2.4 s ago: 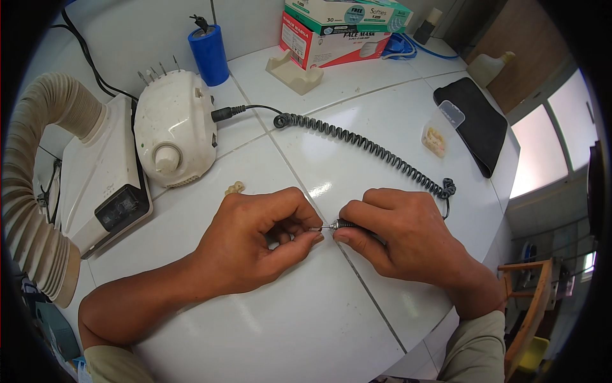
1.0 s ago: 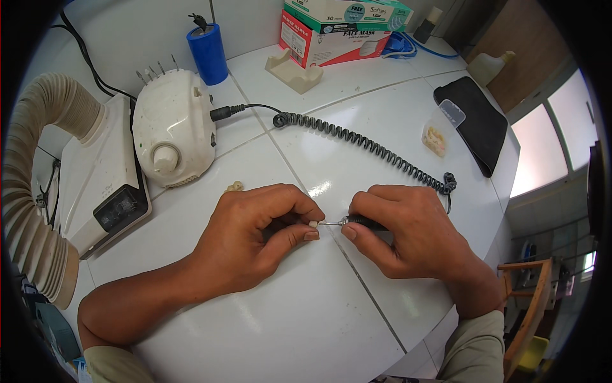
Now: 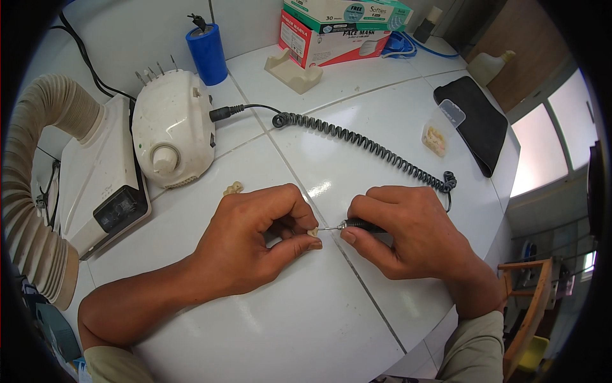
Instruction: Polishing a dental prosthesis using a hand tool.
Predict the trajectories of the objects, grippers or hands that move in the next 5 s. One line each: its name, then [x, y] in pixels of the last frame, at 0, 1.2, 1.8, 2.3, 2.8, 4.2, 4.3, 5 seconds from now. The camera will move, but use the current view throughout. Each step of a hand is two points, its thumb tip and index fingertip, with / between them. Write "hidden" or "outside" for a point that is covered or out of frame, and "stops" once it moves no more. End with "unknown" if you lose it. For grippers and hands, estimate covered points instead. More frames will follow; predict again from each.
right hand: [348, 235]/[363, 226] [343, 238]/[359, 228] stops

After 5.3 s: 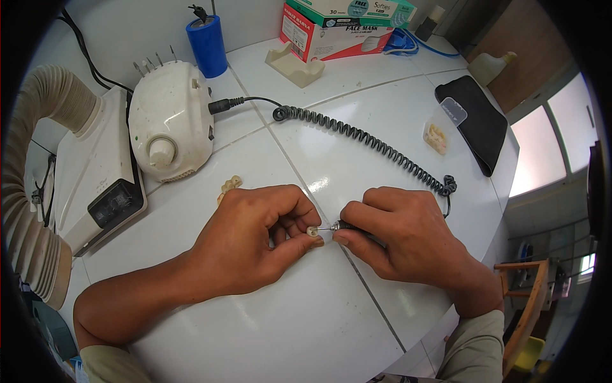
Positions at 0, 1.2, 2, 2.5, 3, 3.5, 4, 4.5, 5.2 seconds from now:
left hand: [316, 244]/[308, 226] [312, 237]/[301, 221] [316, 242]/[309, 226] [317, 241]/[312, 226] [314, 241]/[312, 224] [310, 240]/[320, 222] [313, 235]/[307, 221] stops

